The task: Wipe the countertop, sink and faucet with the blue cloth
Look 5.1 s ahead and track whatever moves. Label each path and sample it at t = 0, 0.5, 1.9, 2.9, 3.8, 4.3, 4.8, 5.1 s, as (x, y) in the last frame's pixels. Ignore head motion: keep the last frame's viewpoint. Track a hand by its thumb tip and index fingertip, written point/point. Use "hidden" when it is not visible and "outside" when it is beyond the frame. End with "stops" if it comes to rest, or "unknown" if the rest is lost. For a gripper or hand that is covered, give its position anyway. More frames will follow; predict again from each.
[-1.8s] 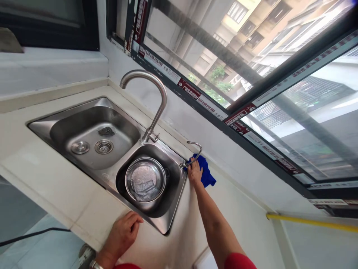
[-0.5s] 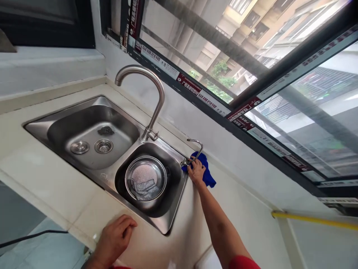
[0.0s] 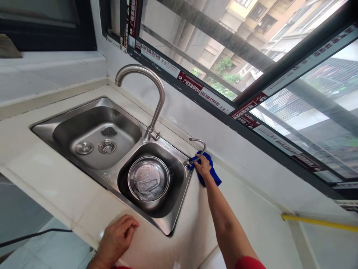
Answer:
blue cloth: (207, 169) (208, 169) (240, 203) (207, 176) (196, 178) (186, 223) (196, 181) (200, 169)
right hand: (195, 161)/(195, 155) (193, 162)/(197, 156) (273, 190)/(270, 190) (205, 170)/(210, 166) (192, 174)/(198, 167) (183, 210)/(184, 203) (196, 167)/(199, 169) (202, 160)/(204, 160)

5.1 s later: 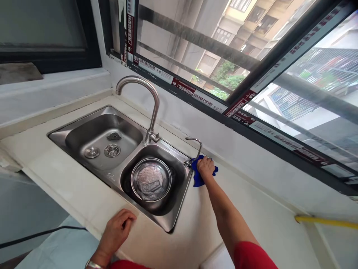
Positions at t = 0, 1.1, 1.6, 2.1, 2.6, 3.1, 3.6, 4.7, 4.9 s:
blue cloth: (201, 170) (185, 222) (192, 188) (190, 193) (177, 222) (187, 192) (189, 185) (197, 181) (195, 175)
right hand: (202, 160)/(205, 161) (182, 205)/(183, 204) (188, 174)/(191, 173) (186, 183)/(189, 178) (173, 207)/(174, 206) (182, 179)/(184, 179) (186, 174)/(187, 172) (191, 172)/(199, 165) (191, 168)/(195, 160)

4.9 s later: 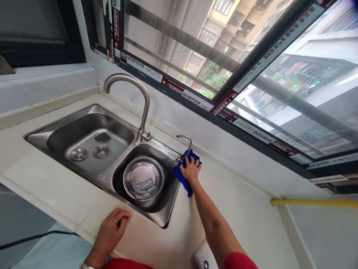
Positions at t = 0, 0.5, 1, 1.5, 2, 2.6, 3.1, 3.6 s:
blue cloth: (187, 171) (187, 172) (181, 189) (171, 226) (169, 228) (165, 234) (141, 229) (112, 201)
left hand: (123, 216)/(130, 219) (123, 218)/(130, 219) (121, 222)/(128, 224) (118, 228)/(128, 228) (120, 226)/(130, 226) (116, 232)/(127, 232) (119, 232)/(128, 233) (120, 236)/(128, 237)
right hand: (182, 164)/(186, 157) (180, 167)/(184, 164) (175, 183)/(177, 181) (166, 217)/(166, 215) (164, 210)/(166, 213) (159, 217)/(160, 221) (134, 207)/(135, 207) (99, 191)/(102, 189)

